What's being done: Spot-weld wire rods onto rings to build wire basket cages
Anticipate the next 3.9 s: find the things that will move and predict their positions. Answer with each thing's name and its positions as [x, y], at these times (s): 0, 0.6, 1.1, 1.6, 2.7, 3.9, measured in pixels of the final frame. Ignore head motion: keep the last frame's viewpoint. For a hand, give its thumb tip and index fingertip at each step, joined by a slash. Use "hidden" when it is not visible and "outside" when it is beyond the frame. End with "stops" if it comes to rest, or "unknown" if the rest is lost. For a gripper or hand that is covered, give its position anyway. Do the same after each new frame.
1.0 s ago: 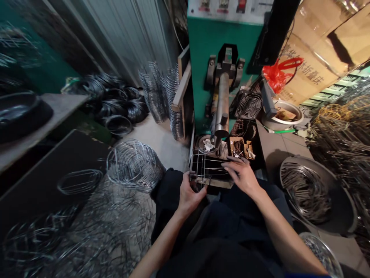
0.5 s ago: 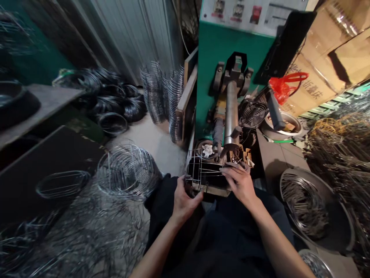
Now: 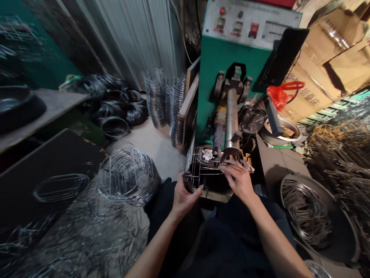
wire basket cage: [202, 167] [202, 161] [213, 199] [218, 227] [209, 190] [202, 166]
left hand: [201, 186]/[190, 175] [200, 178]/[188, 164] [206, 223]/[197, 216] [218, 258]/[220, 257] [201, 188]/[199, 182] [190, 161]/[190, 158]
right hand: [224, 170]/[217, 169] [232, 168]/[229, 166] [315, 263]/[317, 268] unknown

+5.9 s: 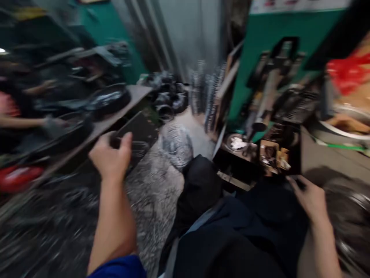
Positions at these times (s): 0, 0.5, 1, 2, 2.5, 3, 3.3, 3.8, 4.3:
wire basket cage: hidden hidden hidden [226, 157] [233, 155] [235, 148] [235, 144] stops
curved wire rod: hidden hidden hidden [256, 169] [250, 160] [248, 153] [249, 148] stops
right hand: [285, 177]/[286, 179] [339, 223]/[345, 227] [355, 225]/[351, 225] [273, 165]/[281, 181] [265, 158]/[275, 171] [264, 151]/[274, 163] [265, 147]/[274, 159] [267, 145]/[276, 156] [267, 142]/[277, 154]

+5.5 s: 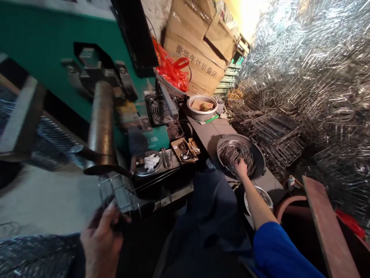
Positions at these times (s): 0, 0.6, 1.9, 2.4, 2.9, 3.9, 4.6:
wire basket cage: [123, 197] [125, 209] [126, 195] [129, 193] [124, 201] [129, 205] [125, 192]
curved wire rod: [159, 180] [151, 197] [147, 185] [148, 186] [148, 192] [150, 195] [145, 184]
curved wire rod: hidden [173, 174] [144, 178] [145, 179] [145, 182] [148, 188] [141, 177]
left hand: [121, 201]/[116, 200] [113, 222]/[113, 210] [110, 206]/[114, 196] [112, 201]/[117, 191] [100, 223]/[106, 208] [114, 226]/[114, 207] [114, 210]/[111, 195]
right hand: [235, 160]/[236, 161] [184, 160]/[186, 167] [164, 164]/[180, 166] [163, 162]/[178, 166] [170, 171]/[180, 175] [165, 175]/[179, 178] [156, 165]/[173, 166]

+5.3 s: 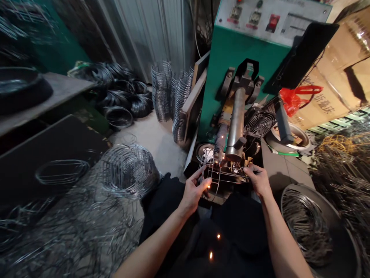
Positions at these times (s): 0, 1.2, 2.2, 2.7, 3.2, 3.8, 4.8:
wire basket cage: [215, 176] [215, 165] [214, 247] [212, 239] [215, 240] [218, 241] [216, 251]
left hand: [211, 179]/[205, 166] [213, 168]/[208, 158] [210, 197]/[215, 190] [209, 178]/[212, 177] [208, 171]/[212, 168] [208, 169]/[212, 169] [208, 177]/[209, 174]
right hand: [244, 168]/[253, 177] [241, 167]/[247, 177] [233, 201]/[230, 191] [230, 182]/[226, 177] [229, 174]/[225, 172] [230, 172]/[226, 172] [237, 184]/[235, 186]

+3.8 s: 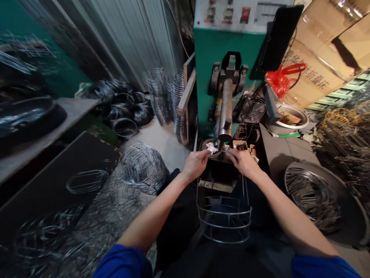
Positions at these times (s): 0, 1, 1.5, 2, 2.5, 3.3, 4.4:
wire basket cage: [224, 211] [222, 216] [227, 192] [217, 180] [210, 174] [202, 163] [201, 154]
left hand: [208, 155]/[212, 155] [208, 160]/[209, 158] [216, 202]/[212, 190] [220, 199]/[209, 197] [214, 191]/[202, 191] [206, 183]/[196, 184] [203, 170]/[192, 172]
right hand: [228, 154]/[225, 156] [234, 162]/[234, 165] [296, 215]/[294, 209] [307, 265]/[312, 273] [292, 193]/[291, 189] [227, 165]/[219, 161] [225, 151]/[224, 152]

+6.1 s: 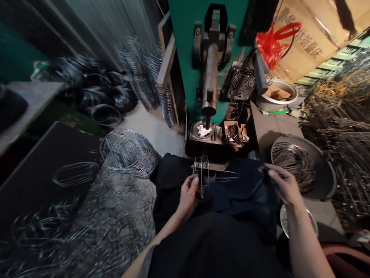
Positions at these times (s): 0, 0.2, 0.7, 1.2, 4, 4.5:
wire basket cage: [205, 176] [201, 161] [194, 148] [189, 139] hidden hidden
left hand: [198, 178]/[198, 176] [195, 166]/[195, 164] [186, 150]/[187, 151] [177, 141]/[179, 140] unknown
right hand: [269, 170]/[264, 166] [232, 164]/[227, 163] [217, 148]/[212, 147] [211, 137]/[206, 135] [278, 175]/[283, 175] [283, 172]/[285, 172]

